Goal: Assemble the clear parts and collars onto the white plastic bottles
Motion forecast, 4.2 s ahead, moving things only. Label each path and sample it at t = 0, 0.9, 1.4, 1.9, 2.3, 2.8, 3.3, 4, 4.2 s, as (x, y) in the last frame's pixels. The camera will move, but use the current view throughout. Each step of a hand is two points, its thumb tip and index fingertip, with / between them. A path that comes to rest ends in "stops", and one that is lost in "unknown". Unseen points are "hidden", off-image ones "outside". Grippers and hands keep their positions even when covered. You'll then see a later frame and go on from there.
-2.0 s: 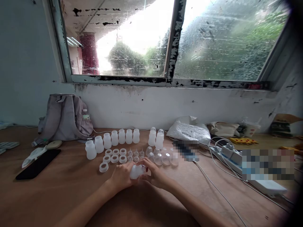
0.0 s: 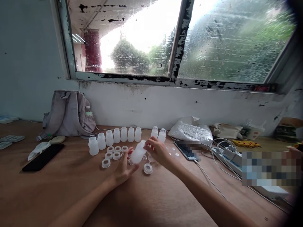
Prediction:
white plastic bottle: (138, 153) (144, 136) stops
white screw collar: (148, 169) (148, 169) (148, 169) (143, 170) (140, 172) (140, 175) (139, 176) (116, 165) (116, 163)
clear silicone nipple: (148, 166) (148, 166) (148, 166) (143, 167) (141, 169) (141, 172) (142, 163) (138, 163) (138, 162)
left hand: (137, 163)/(134, 148) (129, 157)/(133, 153) (131, 160)/(134, 156) (138, 174)/(140, 167) (137, 176)/(142, 167) (142, 181)/(142, 170) (141, 183)/(141, 176) (116, 167)/(114, 162) (115, 166)/(114, 160)
right hand: (145, 146)/(145, 148) (146, 132)/(147, 133) (143, 158)/(147, 156) (141, 168)/(144, 168) (140, 173)/(144, 172) (138, 172)/(143, 175) (145, 165)/(143, 160) (143, 169)/(139, 169) (143, 169)/(138, 168)

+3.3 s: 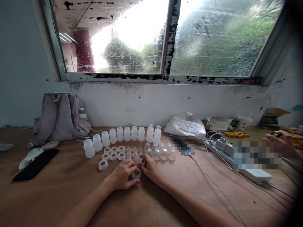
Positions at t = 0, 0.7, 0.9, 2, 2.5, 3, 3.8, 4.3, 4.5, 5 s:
white plastic bottle: (150, 134) (150, 134) (150, 134) (150, 134) (150, 134) (144, 145) (135, 179) (130, 171) (128, 168) (134, 163)
clear dome cap: (151, 127) (151, 127) (151, 127) (151, 127) (151, 127) (161, 146) (149, 179) (175, 167) (174, 164) (176, 162)
white screw collar: (136, 175) (113, 166) stops
white screw collar: (151, 129) (151, 129) (151, 129) (151, 129) (152, 135) (155, 145) (145, 178) (137, 168) (135, 164) (139, 159)
clear silicone nipple: hidden hidden hidden hidden hidden hidden hidden hidden (139, 162) (142, 156)
left hand: (139, 181)/(138, 175) (113, 168)/(111, 163) (111, 167)/(111, 161) (114, 167)/(114, 153) (113, 166)/(114, 154) (117, 164)/(121, 159) (138, 188)/(139, 173) unknown
right hand: (142, 164)/(140, 159) (140, 167)/(137, 167) (140, 168)/(135, 167) (141, 165)/(138, 165) (150, 129)/(151, 123) (154, 148)/(158, 140) (142, 188)/(140, 173) (169, 171)/(171, 161) (171, 166)/(173, 158) (152, 165)/(154, 157)

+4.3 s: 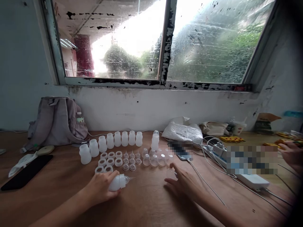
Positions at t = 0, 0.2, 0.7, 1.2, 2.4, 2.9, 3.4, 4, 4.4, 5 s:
white plastic bottle: (126, 179) (124, 176) (131, 170) (131, 179) (124, 187) (127, 193) (125, 187) (126, 189) (127, 176) (130, 172)
white screw collar: (134, 175) (132, 171) (136, 166) (138, 172) (134, 170) (138, 175) (135, 171) (138, 170) (141, 174) (140, 178)
clear silicone nipple: hidden (136, 170) (140, 163) (141, 171) (137, 164) (140, 170) (139, 165) (141, 165) (143, 169) (140, 176)
right hand: (167, 179)/(169, 168) (169, 173)/(171, 165) (149, 172)/(151, 164) (133, 170)/(140, 175) (142, 160)/(143, 165) (139, 165)/(143, 172) (142, 167)/(139, 162) (144, 161)/(144, 160) (143, 165)/(143, 165) (141, 169)/(140, 169)

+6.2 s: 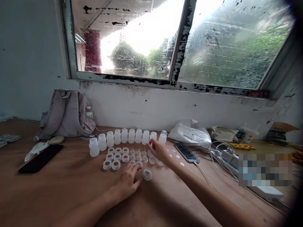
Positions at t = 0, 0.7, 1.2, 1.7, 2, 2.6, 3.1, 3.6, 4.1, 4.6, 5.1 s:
white plastic bottle: (162, 139) (162, 139) (162, 139) (162, 139) (162, 139) (162, 139) (162, 139) (162, 142) (155, 149) (138, 173) (134, 174)
clear dome cap: (164, 134) (164, 134) (164, 134) (164, 134) (164, 134) (164, 134) (164, 134) (164, 135) (166, 153) (150, 174) (150, 174)
white screw collar: (147, 175) (144, 178) (142, 179) (133, 170) (129, 168) (125, 166) (125, 165) hidden hidden hidden hidden
white screw collar: (163, 136) (163, 136) (163, 136) (163, 136) (163, 136) (163, 136) (163, 136) (163, 138) (161, 151) (146, 174) (142, 174)
clear silicone nipple: (147, 172) (145, 175) (144, 177) (148, 166) stops
left hand: (141, 179)/(143, 171) (140, 185)/(146, 174) (145, 184)/(145, 175) (135, 176)/(135, 168) (132, 175)/(129, 166) (128, 168)/(126, 159) (129, 168)/(128, 158) (132, 168)/(134, 161) (135, 169)/(137, 159) (139, 178)/(140, 166) (138, 183)/(141, 169)
right hand: (148, 145)/(149, 145) (140, 182)/(146, 177) (140, 182)/(147, 178) (150, 168)/(148, 164) (151, 167)/(148, 162) (151, 166)/(148, 163) (154, 158)/(152, 155) (162, 138)/(164, 131) (160, 153)/(162, 143) (144, 181)/(141, 166) (144, 181)/(141, 169)

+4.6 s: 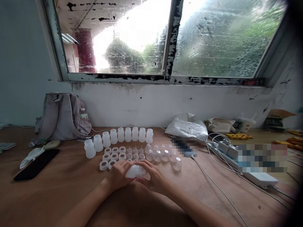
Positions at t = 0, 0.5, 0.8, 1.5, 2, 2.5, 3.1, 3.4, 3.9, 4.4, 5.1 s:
white plastic bottle: (133, 172) (129, 173) (128, 173) (116, 178) (116, 180) (117, 180) (136, 174) (138, 180) (137, 183) (134, 191) (131, 186)
clear dome cap: (144, 172) (143, 172) (143, 172) (152, 156) (167, 164) stops
white screw collar: (141, 172) (137, 172) (136, 172) (128, 172) (129, 175) (130, 174) (142, 167) (146, 173) (145, 172) (144, 173) (141, 170)
clear silicone nipple: hidden (141, 171) (141, 171) (134, 170) (135, 172) (135, 171) (145, 165) (149, 171) (149, 169) (148, 169) (145, 165)
left hand: (135, 176)/(135, 164) (134, 181)/(136, 167) (132, 185)/(135, 171) (123, 179)/(126, 180) (123, 182)/(126, 183) (125, 180)/(127, 180) (142, 180)/(140, 171) (145, 187)/(143, 174) (148, 189)/(146, 180) (141, 188)/(146, 191) (139, 182)/(142, 185)
right hand: (138, 179)/(135, 164) (139, 179)/(136, 167) (138, 178)/(135, 167) (151, 162)/(148, 154) (167, 168)/(164, 161) (166, 161)/(165, 156) (139, 167)/(140, 165) (141, 170)/(145, 172) (140, 168)/(146, 173) (140, 176)/(142, 174) (148, 160)/(149, 164)

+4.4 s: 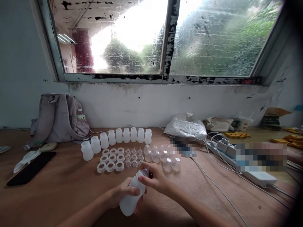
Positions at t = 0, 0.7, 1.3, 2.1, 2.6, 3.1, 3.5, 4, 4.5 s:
white plastic bottle: (132, 195) (128, 189) (129, 189) (131, 171) (138, 159) (160, 139) (156, 138) stops
white screw collar: (143, 175) (139, 173) (143, 167) (141, 176) (141, 176) (141, 176) (141, 176) (141, 176) (137, 175)
clear silicone nipple: (146, 172) (143, 167) (146, 162) (141, 173) (141, 173) (141, 173) (141, 173) (141, 173) (136, 173)
left hand: (139, 192)/(144, 195) (137, 185)/(140, 188) (137, 184)/(140, 187) (134, 171)/(134, 160) (131, 166)/(130, 156) (131, 168)/(133, 165) (133, 175)/(136, 170) (133, 177)/(136, 172) (131, 179)/(139, 171)
right hand: (138, 179)/(140, 177) (146, 162)/(148, 166) (149, 159)/(150, 161) (143, 167)/(141, 163) (147, 159)/(149, 160) (161, 136)/(162, 136) (158, 135)/(157, 133) (141, 167)/(141, 166) (137, 174)/(137, 172)

